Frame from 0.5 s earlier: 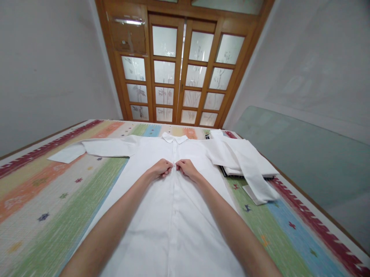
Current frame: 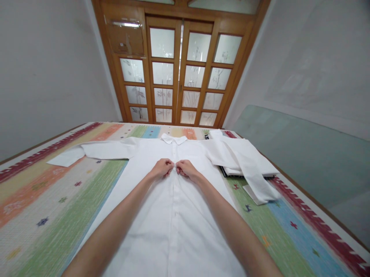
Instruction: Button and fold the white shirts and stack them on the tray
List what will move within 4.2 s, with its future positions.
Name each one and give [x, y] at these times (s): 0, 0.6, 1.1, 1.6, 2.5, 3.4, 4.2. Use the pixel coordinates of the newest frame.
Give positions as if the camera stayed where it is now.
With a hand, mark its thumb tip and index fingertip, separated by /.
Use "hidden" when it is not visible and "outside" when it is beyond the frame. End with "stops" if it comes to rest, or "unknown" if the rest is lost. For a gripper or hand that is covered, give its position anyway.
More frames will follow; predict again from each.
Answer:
white long-sleeved button-up shirt: [175, 193] [175, 193] [175, 193] [175, 194] [175, 194] [173, 195] [172, 200]
left hand: [174, 166]/[174, 168] [174, 166]/[172, 165] [174, 166]/[172, 165] [173, 166]/[173, 170] [171, 167]/[171, 169] [167, 213]/[173, 198] [171, 241]/[162, 232]
right hand: [176, 166]/[177, 170] [177, 165]/[174, 167] [177, 166]/[175, 168] [178, 166]/[174, 168] [176, 167]/[174, 168] [176, 257]/[171, 245] [170, 192]/[176, 194]

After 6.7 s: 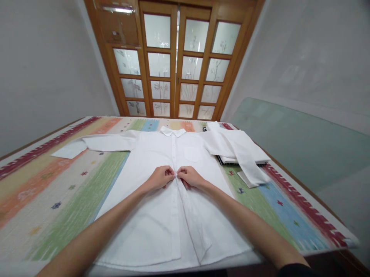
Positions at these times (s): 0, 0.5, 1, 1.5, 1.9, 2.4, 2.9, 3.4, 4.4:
left hand: [175, 176]/[174, 177] [177, 176]/[174, 175] [176, 177]/[174, 176] [175, 176]/[174, 175] [176, 177]/[173, 175] [177, 174]/[174, 176] [174, 175]/[171, 178] [173, 175]/[172, 178] [171, 196]/[172, 196]
right hand: [178, 176]/[177, 178] [178, 176]/[177, 178] [179, 175]/[177, 177] [178, 178]/[177, 177] [177, 176]/[176, 177] [178, 174]/[175, 176] [178, 178]/[176, 178] [176, 177]/[176, 178] [176, 201]/[175, 200]

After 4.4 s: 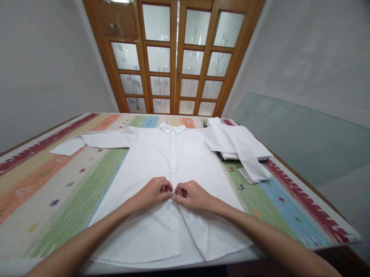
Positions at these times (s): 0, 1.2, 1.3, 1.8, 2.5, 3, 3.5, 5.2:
left hand: [170, 193]/[172, 193] [175, 199]/[173, 201] [176, 199]/[173, 201] [176, 198]/[171, 196] [174, 200]/[171, 203] [172, 199]/[169, 204] [167, 199]/[170, 197] unknown
right hand: [175, 198]/[174, 196] [179, 197]/[177, 199] [178, 197]/[177, 199] [177, 199]/[177, 201] [178, 201]/[176, 202] [174, 199]/[176, 200] [175, 211]/[174, 208] [143, 210]/[136, 193]

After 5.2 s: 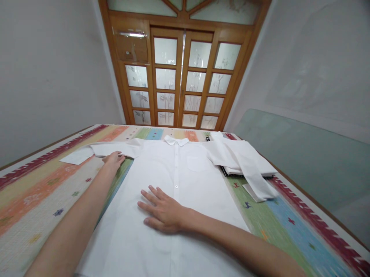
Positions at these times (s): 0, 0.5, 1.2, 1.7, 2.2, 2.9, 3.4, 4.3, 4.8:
right hand: [146, 225]/[139, 206] [145, 228]/[138, 206] [144, 228]/[138, 206] [161, 181]/[158, 183] [157, 154]/[153, 153] [187, 139]/[185, 142] unknown

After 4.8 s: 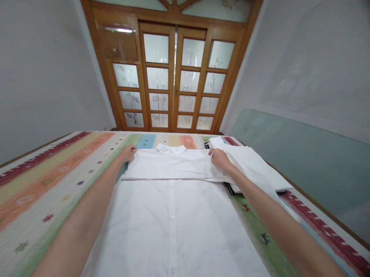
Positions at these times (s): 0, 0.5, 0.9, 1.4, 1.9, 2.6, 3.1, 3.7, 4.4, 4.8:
left hand: [136, 152]/[136, 152] [138, 153]/[137, 154] [136, 147]/[138, 148] [133, 149]/[134, 148] [133, 151]/[132, 152] [130, 160]/[120, 167] unknown
right hand: [214, 158]/[208, 156] [199, 165]/[199, 164] [206, 161]/[203, 160] [203, 159]/[200, 158] [201, 160]/[199, 160] [198, 159]/[197, 160] [198, 159]/[197, 159] [184, 164]/[185, 159] [190, 167]/[193, 160] [193, 176]/[197, 167]

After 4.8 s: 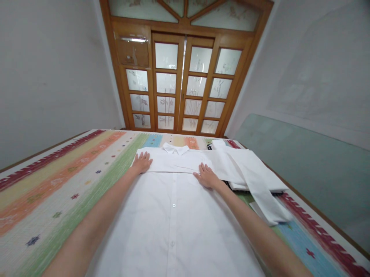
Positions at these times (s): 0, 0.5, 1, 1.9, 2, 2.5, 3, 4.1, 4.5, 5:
left hand: [152, 161]/[150, 155] [163, 171]/[161, 164] [202, 195]/[204, 191] [204, 185]/[198, 176] [194, 177]/[188, 170] [154, 153]/[149, 149] unknown
right hand: [194, 174]/[199, 166] [233, 186]/[234, 181] [264, 194]/[262, 193] [208, 160]/[211, 165] [207, 159]/[210, 163] [209, 159]/[209, 163] [209, 176]/[205, 171] [208, 171]/[204, 170] [206, 173]/[202, 170] [200, 156]/[198, 155]

